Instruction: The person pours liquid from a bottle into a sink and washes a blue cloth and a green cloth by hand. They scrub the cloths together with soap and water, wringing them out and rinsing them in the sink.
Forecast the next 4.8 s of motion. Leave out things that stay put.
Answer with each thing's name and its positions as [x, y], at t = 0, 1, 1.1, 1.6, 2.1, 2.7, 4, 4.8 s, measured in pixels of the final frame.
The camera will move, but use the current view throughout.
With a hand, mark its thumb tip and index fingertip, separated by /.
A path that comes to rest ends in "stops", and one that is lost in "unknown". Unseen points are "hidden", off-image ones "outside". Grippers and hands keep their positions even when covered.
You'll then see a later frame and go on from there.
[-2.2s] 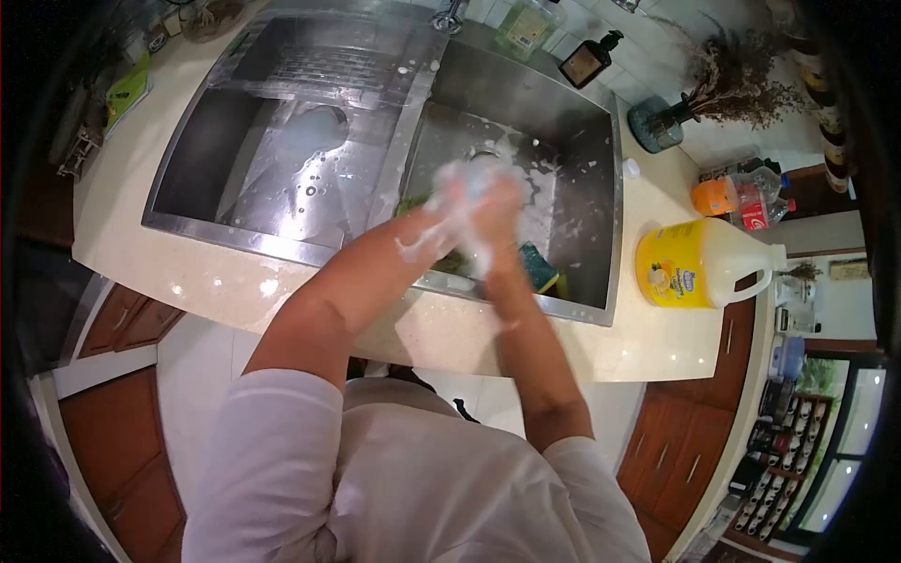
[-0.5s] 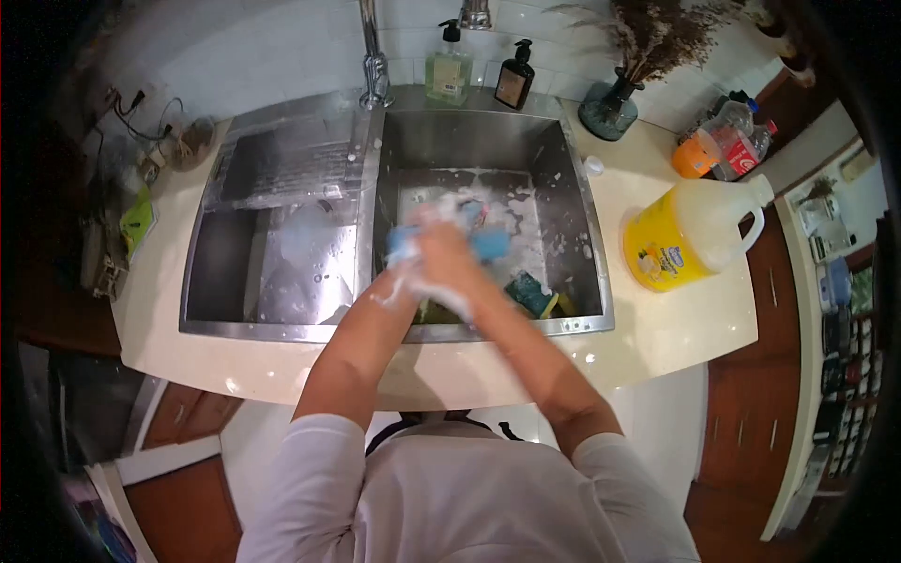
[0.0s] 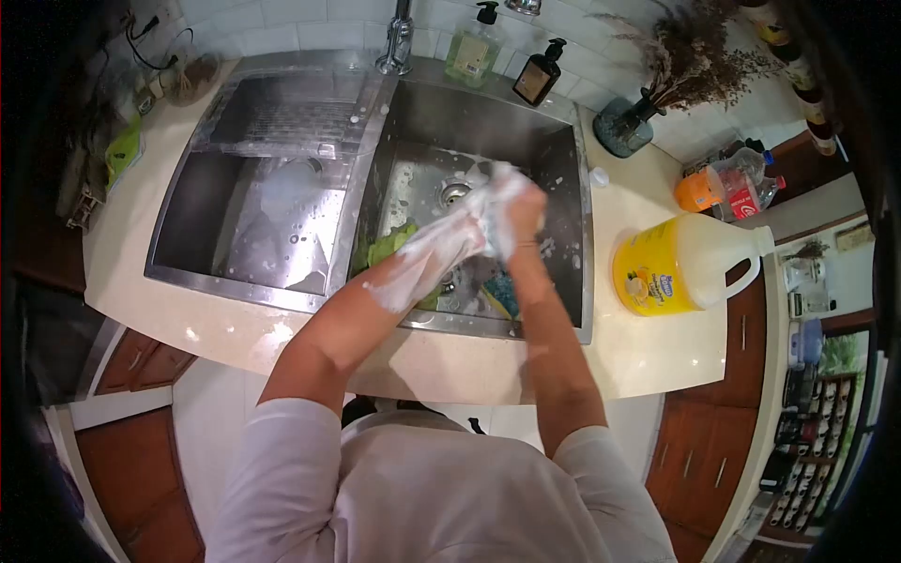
blue cloth: [494, 222] [472, 208] [493, 198] [441, 237] [471, 256] [502, 235] [489, 260] [468, 239]
left hand: [514, 190]/[512, 195] [430, 162]/[443, 170] [431, 157]/[451, 165] [445, 191]/[465, 199] [484, 189]/[495, 201] [437, 238]/[441, 235] [506, 217]/[514, 221] [476, 182]/[487, 198]
right hand: [491, 185]/[495, 188] [564, 192]/[554, 187] [578, 181]/[567, 172] [378, 241]/[393, 230] [463, 194]/[473, 205] [578, 185]/[561, 205] [512, 217]/[525, 221] [419, 220]/[421, 218]

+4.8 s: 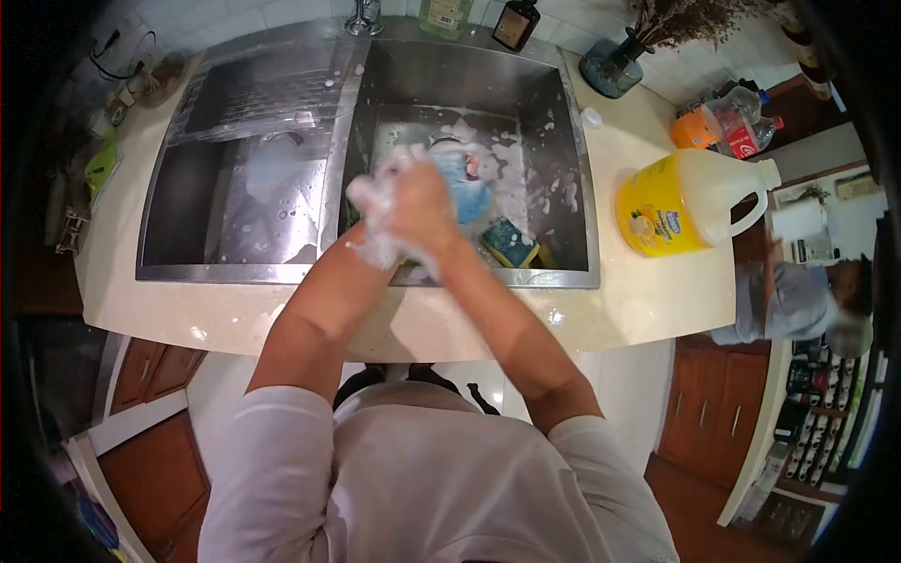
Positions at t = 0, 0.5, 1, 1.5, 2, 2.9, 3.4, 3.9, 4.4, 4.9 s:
blue cloth: [460, 186] [488, 176] [425, 172] [488, 180] [509, 150] [493, 207] [489, 167] [507, 165] [622, 190] [655, 194]
light green cloth: [402, 230] [402, 230] [402, 230] [402, 230] [402, 230] [402, 230] [402, 230] [402, 230] [446, 197] [578, 142]
left hand: [462, 128]/[476, 143] [458, 96]/[489, 117] [436, 142]/[449, 137] [510, 154]/[514, 162] [437, 117]/[447, 123] [487, 135]/[498, 144] [494, 83]/[493, 105] [448, 145]/[439, 156] [453, 135]/[444, 131] [570, 30]/[570, 40]
right hand: [405, 170]/[408, 168] [534, 135]/[524, 145] [412, 196]/[426, 178] [464, 162]/[487, 157] [614, 115]/[604, 129] [461, 150]/[475, 149] [521, 193]/[528, 193] [540, 160]/[524, 148] [633, 178]/[614, 152] [679, 179]/[667, 152]

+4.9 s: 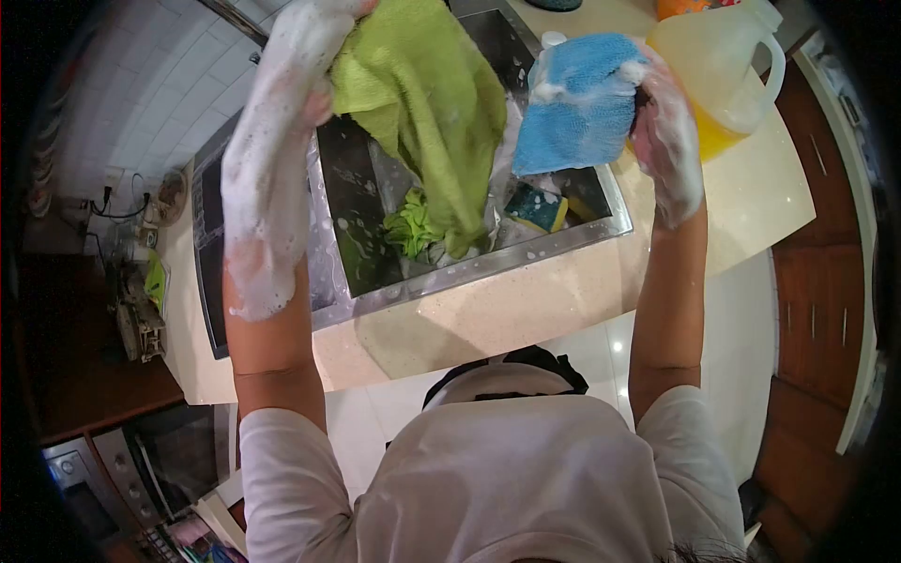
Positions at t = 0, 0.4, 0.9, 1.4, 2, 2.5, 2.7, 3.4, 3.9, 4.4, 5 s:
blue cloth: [579, 104] [550, 114] [401, 85] [463, 105] [479, 116] [459, 117] [413, 115] [379, 166] stops
light green cloth: [429, 106] [451, 189] [451, 189] [451, 189] [451, 189] [451, 189] [459, 182] [426, 135] [411, 192] [396, 203] [400, 169]
left hand: outside [401, 168]/[386, 157] [363, 96]/[411, 76] [464, 83]/[459, 66] [449, 119]/[450, 104] [437, 107]/[435, 99] [403, 88]/[388, 90] [433, 181]/[440, 172] [392, 127]/[425, 128] [347, 171]/[391, 144] [362, 126]/[393, 121]
right hand: [641, 62]/[612, 36] [577, 65]/[553, 51] [415, 64]/[416, 50] [459, 98]/[438, 95] [442, 146]/[442, 143] [438, 139]/[438, 127] [471, 136]/[477, 133] [444, 50]/[451, 39] [369, 189]/[372, 163] [430, 115]/[444, 120] [455, 176]/[456, 152]

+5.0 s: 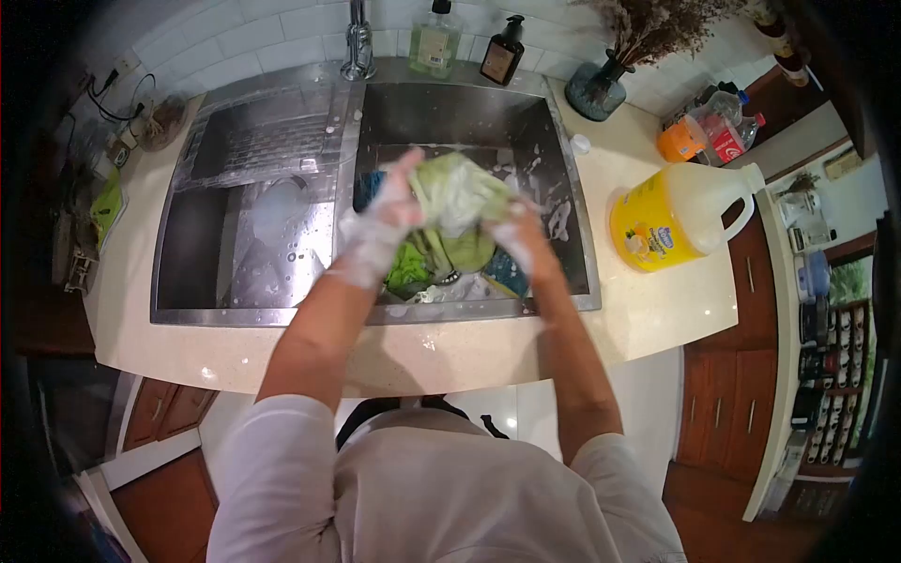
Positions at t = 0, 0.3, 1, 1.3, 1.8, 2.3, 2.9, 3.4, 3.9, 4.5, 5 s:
light green cloth: [456, 204] [495, 224] [470, 189] [499, 205] [520, 206] [504, 212] [493, 205] [500, 174] [530, 207] [583, 204] [534, 241]
left hand: [436, 152]/[458, 160] [499, 174]/[516, 177] [437, 137]/[464, 153] [465, 162]/[482, 172] [457, 149]/[479, 162] [434, 169]/[447, 168] [463, 159]/[473, 165] [435, 140]/[445, 140] [468, 187]/[464, 186] [515, 102]/[497, 112] [478, 170]/[491, 172]
right hand: [484, 227]/[486, 207] [512, 168]/[506, 173] [473, 205]/[475, 196] [408, 184]/[415, 176] [514, 176]/[523, 171] [415, 211]/[426, 196] [472, 179]/[480, 177] [469, 185]/[473, 182] [450, 182]/[455, 182] [517, 151]/[499, 147] [464, 178]/[461, 176]

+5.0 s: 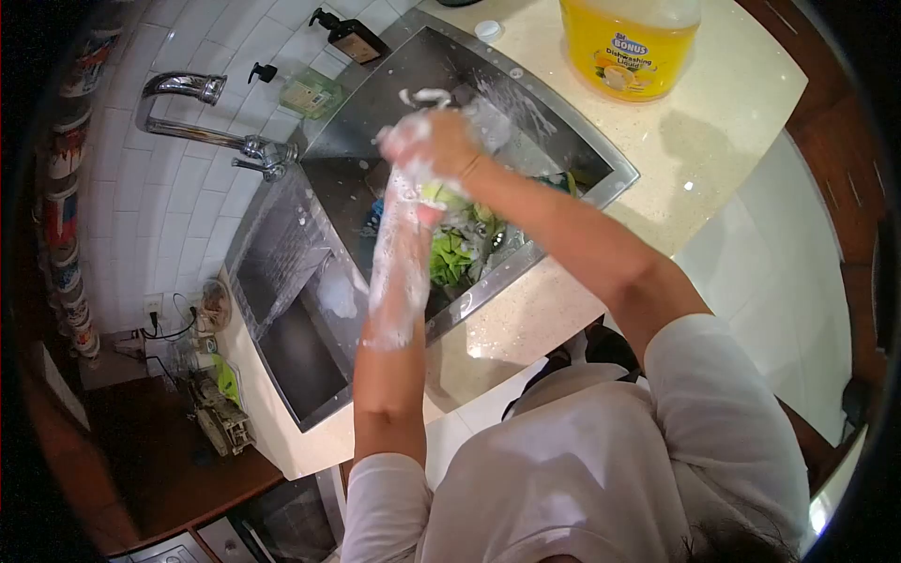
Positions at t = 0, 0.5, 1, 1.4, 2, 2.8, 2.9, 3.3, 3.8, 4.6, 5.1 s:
light green cloth: [453, 201] [390, 196] [432, 197] [436, 208] [378, 222] [424, 218] [416, 216] [408, 213] [443, 226] [363, 269] [422, 238]
left hand: [411, 151]/[426, 140] [281, 156]/[320, 150] [397, 146]/[410, 136] [404, 193]/[420, 185] [283, 196]/[313, 190] [352, 188]/[375, 177] [335, 185]/[364, 175] [382, 162]/[392, 159] [401, 202]/[429, 200] [351, 243]/[347, 212] [386, 182]/[395, 181]
right hand: [373, 192]/[379, 187] [411, 129]/[412, 128] [354, 198]/[345, 190] [403, 148]/[418, 136] [402, 183]/[411, 176] [401, 143]/[416, 139] [406, 149]/[417, 146] [343, 245]/[338, 219] [401, 148]/[424, 148] [307, 315]/[298, 302] [346, 202]/[371, 205]

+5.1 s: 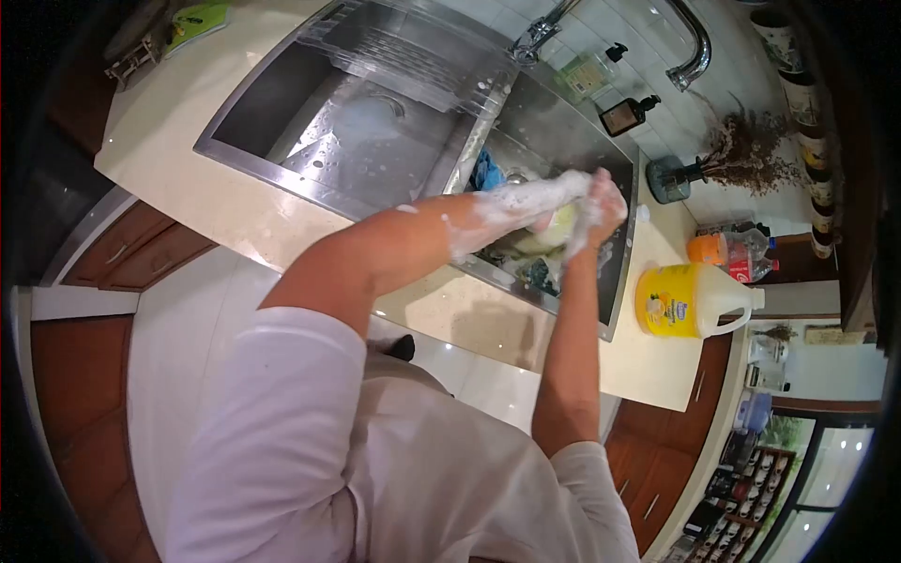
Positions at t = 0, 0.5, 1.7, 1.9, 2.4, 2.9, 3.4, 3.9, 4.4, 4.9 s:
light green cloth: [552, 229] [549, 215] [562, 171] [553, 215] [552, 240] [541, 206] [535, 236] [550, 210] [519, 242] [559, 237]
left hand: [584, 192]/[581, 196] [581, 143]/[589, 161] [605, 77]/[596, 95] [542, 147]/[550, 163] [600, 201]/[600, 213] [569, 150]/[575, 162] [604, 188]/[598, 202] [646, 166]/[625, 167] [573, 184]/[570, 177] [624, 211]/[609, 217]
right hand: [590, 176]/[584, 193] [584, 217]/[583, 212] [586, 193]/[581, 187] [548, 182]/[553, 179] [592, 180]/[585, 195] [559, 185]/[561, 175] [592, 175]/[586, 188] [646, 160]/[624, 149] [550, 171]/[552, 172] [607, 194]/[601, 198]

